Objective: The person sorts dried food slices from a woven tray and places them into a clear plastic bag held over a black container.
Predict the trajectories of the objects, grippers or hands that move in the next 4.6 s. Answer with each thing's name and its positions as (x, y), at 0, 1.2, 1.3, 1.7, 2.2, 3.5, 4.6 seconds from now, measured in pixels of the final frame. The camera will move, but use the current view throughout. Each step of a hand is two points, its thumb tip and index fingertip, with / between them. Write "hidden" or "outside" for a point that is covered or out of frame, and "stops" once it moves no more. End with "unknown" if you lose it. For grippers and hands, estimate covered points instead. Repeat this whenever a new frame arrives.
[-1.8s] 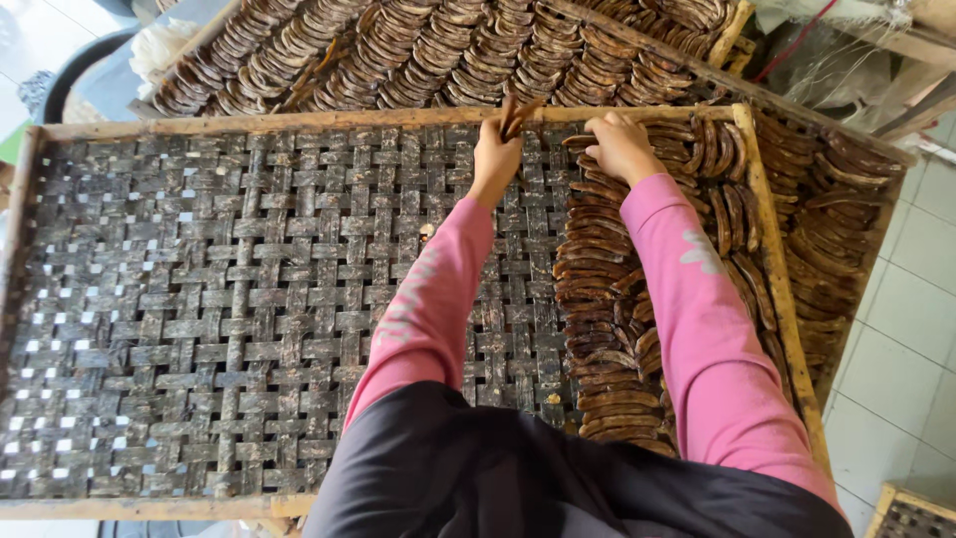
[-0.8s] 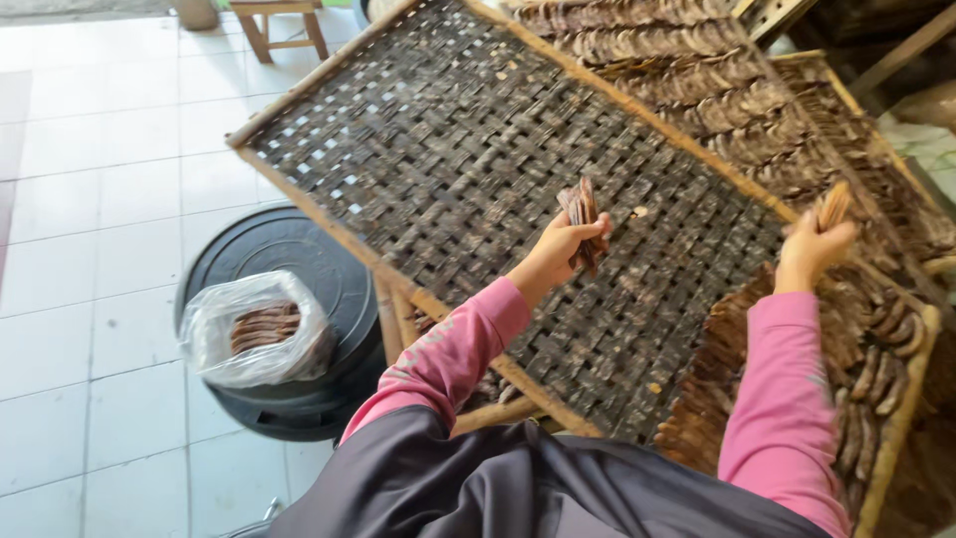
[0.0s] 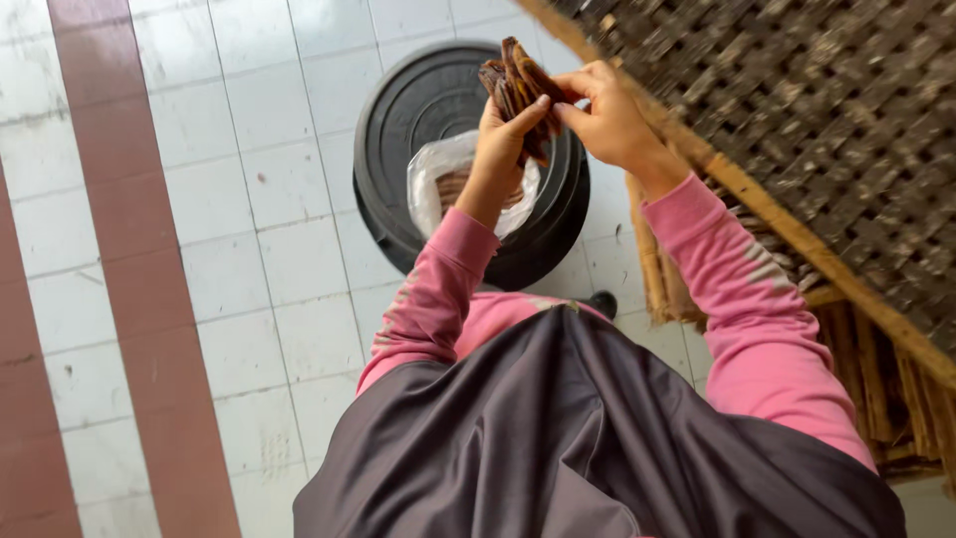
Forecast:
bunch of dried brown slices: (517, 99) (392, 152) (395, 148) (392, 156) (367, 160) (345, 166) (363, 160)
left hand: (542, 98)/(535, 88) (413, 158)/(405, 151) (418, 160)/(406, 149) (416, 162)/(401, 146) (389, 167)/(379, 157) (367, 168)/(357, 162) (388, 163)/(375, 152)
right hand: (555, 104)/(546, 77) (471, 157)/(468, 152) (465, 159)/(459, 149) (442, 141)/(440, 130) (455, 145)/(455, 144) (422, 136)/(422, 135) (459, 150)/(450, 145)

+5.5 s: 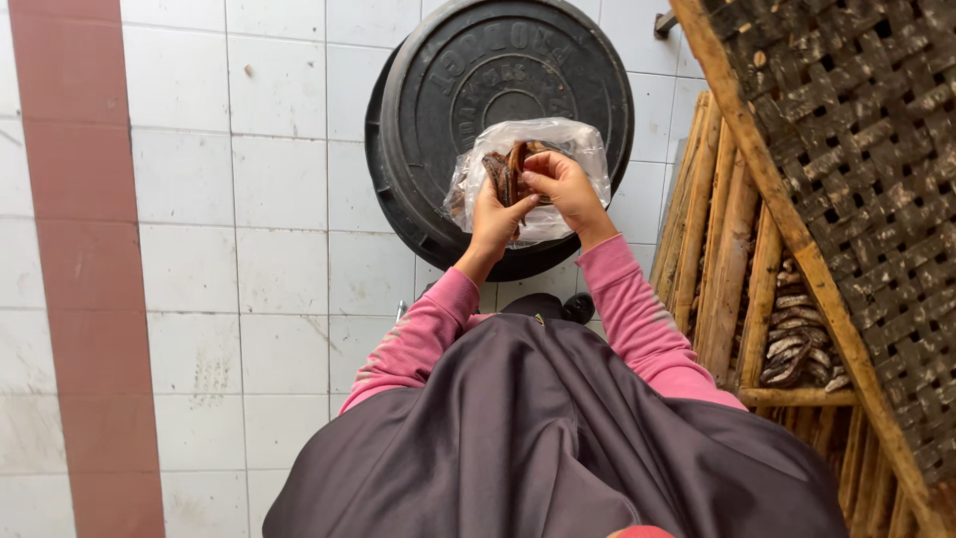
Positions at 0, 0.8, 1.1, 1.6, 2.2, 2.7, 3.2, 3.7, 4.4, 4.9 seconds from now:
bunch of dried brown slices: (505, 176) (473, 169) (474, 166) (478, 167) (423, 189) (443, 182) (450, 154) (505, 153) (462, 160) (473, 162)
left hand: (532, 192)/(519, 172) (500, 182)/(491, 169) (501, 181)/(492, 169) (503, 182)/(496, 170) (447, 197)/(436, 184) (478, 189)/(455, 177) (479, 176)/(463, 157) (523, 178)/(513, 144) (487, 170)/(476, 146) (497, 175)/(489, 155)
right hand: (531, 169)/(528, 161) (559, 150)/(549, 152) (553, 150)/(547, 152) (549, 168)/(546, 154) (502, 183)/(529, 160) (532, 164)/(536, 154) (587, 192)/(597, 190) (579, 169)/(586, 157) (524, 148)/(524, 148) (560, 172)/(562, 172)

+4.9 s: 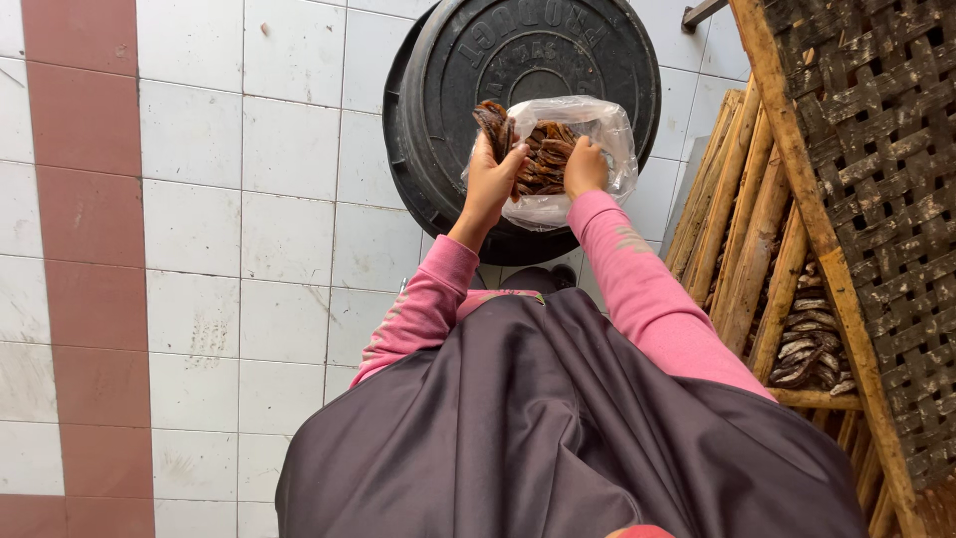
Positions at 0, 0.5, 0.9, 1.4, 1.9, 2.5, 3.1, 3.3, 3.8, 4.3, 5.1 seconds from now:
bunch of dried brown slices: (496, 130) (532, 150) (524, 150) (499, 147) (508, 153) (512, 152) (496, 134) (507, 140) (560, 153) hidden hidden
left hand: (521, 145)/(513, 124) (559, 174)/(547, 144) (547, 163)/(542, 145) (528, 152)/(525, 135) (545, 168)/(533, 150) (535, 167)/(524, 152) (503, 146)/(515, 133) (514, 151)/(523, 131) (556, 158)/(547, 133) (533, 167)/(536, 163) (520, 233)/(522, 212)
right hand: (581, 151)/(583, 151) (565, 147)/(555, 141) (552, 155)/(554, 139) (570, 154)/(567, 152) (561, 148)/(565, 144) (600, 127)/(591, 120) (571, 167)/(564, 167) (571, 165)/(570, 169) (584, 150)/(582, 142) (566, 185)/(563, 188) (546, 193)/(558, 183)

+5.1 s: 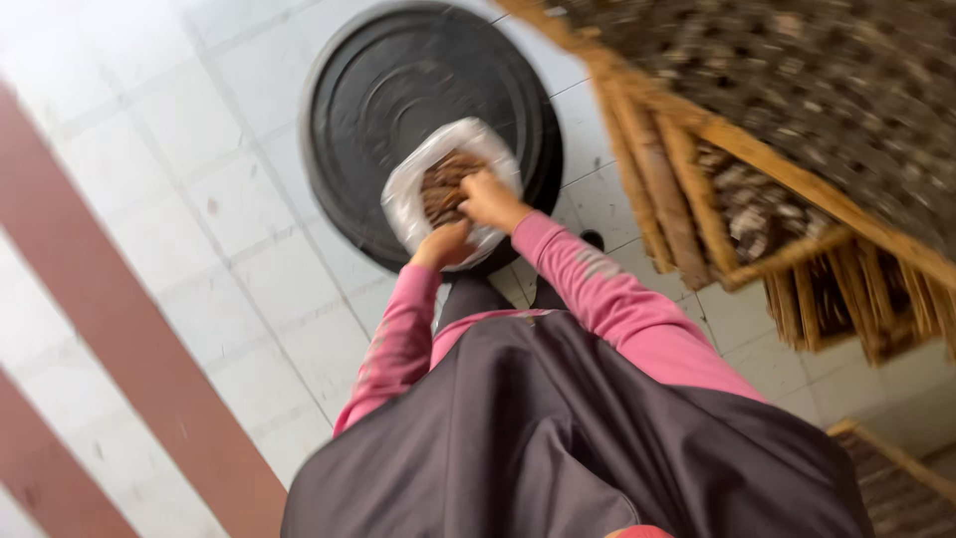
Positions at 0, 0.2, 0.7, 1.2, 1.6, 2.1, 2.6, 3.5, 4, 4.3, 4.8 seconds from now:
clear plastic bag of dried slices: (451, 191) (466, 198) (546, 132) stops
bunch of dried brown slices: hidden hidden hidden outside outside outside outside outside (718, 5) (521, 118) (486, 154)
single dried brown slice: hidden hidden hidden hidden hidden hidden hidden outside outside (569, 134) (530, 153)
left hand: (475, 246)/(467, 227) (486, 224)/(472, 207) (824, 149)/(847, 119) outside outside outside outside outside outside (527, 111)/(494, 90) (506, 157)/(483, 145)
right hand: (465, 205)/(470, 190) (510, 204)/(516, 194) (812, 160)/(816, 148) outside outside outside outside outside outside (589, 105)/(589, 97) (543, 146)/(544, 143)

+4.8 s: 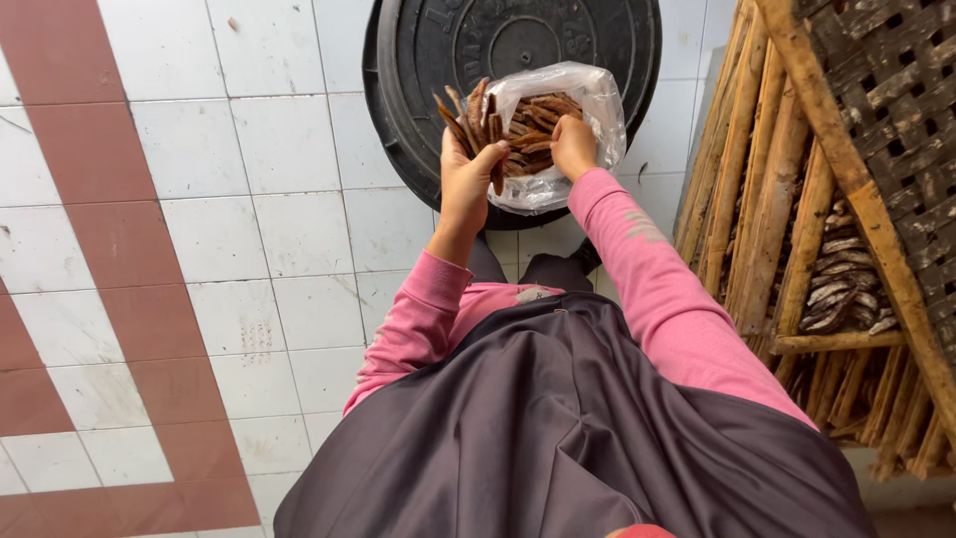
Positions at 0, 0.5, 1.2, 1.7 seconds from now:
bunch of dried brown slices: (475, 129) (506, 129) (474, 135) (472, 135)
left hand: (499, 141)/(481, 114) (527, 152)/(513, 119) (503, 155)/(475, 124) (502, 156)/(481, 137)
right hand: (550, 141)/(553, 138) (539, 138)/(541, 135) (525, 173)/(523, 160) (546, 185)/(554, 165)

